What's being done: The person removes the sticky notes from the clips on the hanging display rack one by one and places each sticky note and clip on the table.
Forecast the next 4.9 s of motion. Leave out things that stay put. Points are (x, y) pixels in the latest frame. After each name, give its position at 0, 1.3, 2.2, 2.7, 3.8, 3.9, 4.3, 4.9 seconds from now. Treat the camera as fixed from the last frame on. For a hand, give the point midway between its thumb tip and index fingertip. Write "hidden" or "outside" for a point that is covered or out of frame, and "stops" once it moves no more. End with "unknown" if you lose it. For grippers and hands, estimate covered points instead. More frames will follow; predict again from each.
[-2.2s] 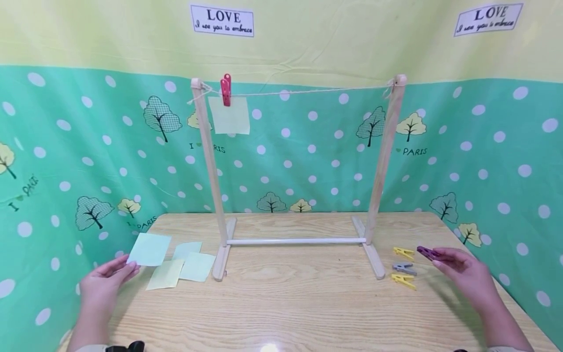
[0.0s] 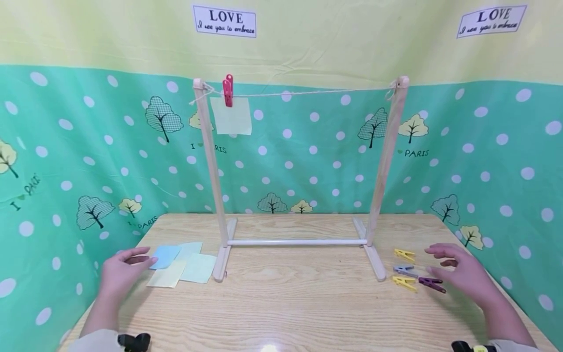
left hand: (145, 255) (183, 216) (211, 196) (227, 183) (240, 152) (240, 150) (239, 140) (232, 135)
right hand: (426, 261) (389, 230) (365, 207) (351, 186) (295, 129) (288, 125) (265, 111) (235, 86)

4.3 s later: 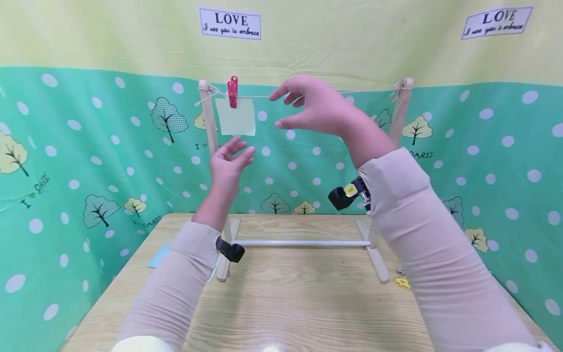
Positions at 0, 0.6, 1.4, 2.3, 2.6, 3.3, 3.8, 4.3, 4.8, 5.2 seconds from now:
pale green sticky note: (236, 116) (236, 116) (233, 120) (237, 122) (238, 126) (234, 129) (231, 134) (235, 142) (240, 158) (241, 171)
red clothespin: (233, 92) (233, 92) (234, 92) (241, 99) (245, 97) (263, 88) (288, 108) (303, 129) (319, 147) (328, 168)
left hand: (243, 141) (236, 136) (232, 132) (233, 136) (233, 139) (229, 142) (226, 147) (226, 154) (226, 164) (223, 175)
right hand: (269, 112) (240, 87) (230, 82) (235, 93) (240, 90) (260, 82) (282, 106) (300, 126) (316, 147) (326, 168)

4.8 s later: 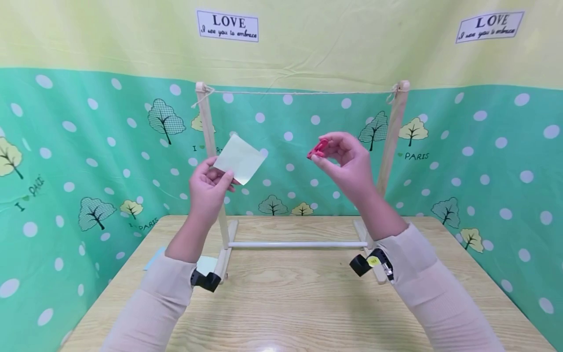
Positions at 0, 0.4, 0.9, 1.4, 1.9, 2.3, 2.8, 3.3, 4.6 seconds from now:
pale green sticky note: (238, 159) (239, 173) (239, 188) (232, 207) (223, 220) (218, 235) (203, 250) (182, 263) (147, 296)
red clothespin: (318, 149) (327, 169) (340, 189) (353, 206) (367, 223) (384, 232) (404, 244) (427, 255) (445, 273)
left hand: (225, 165) (222, 176) (220, 190) (213, 205) (202, 222) (195, 234) (179, 248) (159, 263) (127, 291)
right hand: (315, 148) (324, 169) (339, 188) (356, 207) (370, 222) (388, 233) (410, 247) (431, 258) (449, 277)

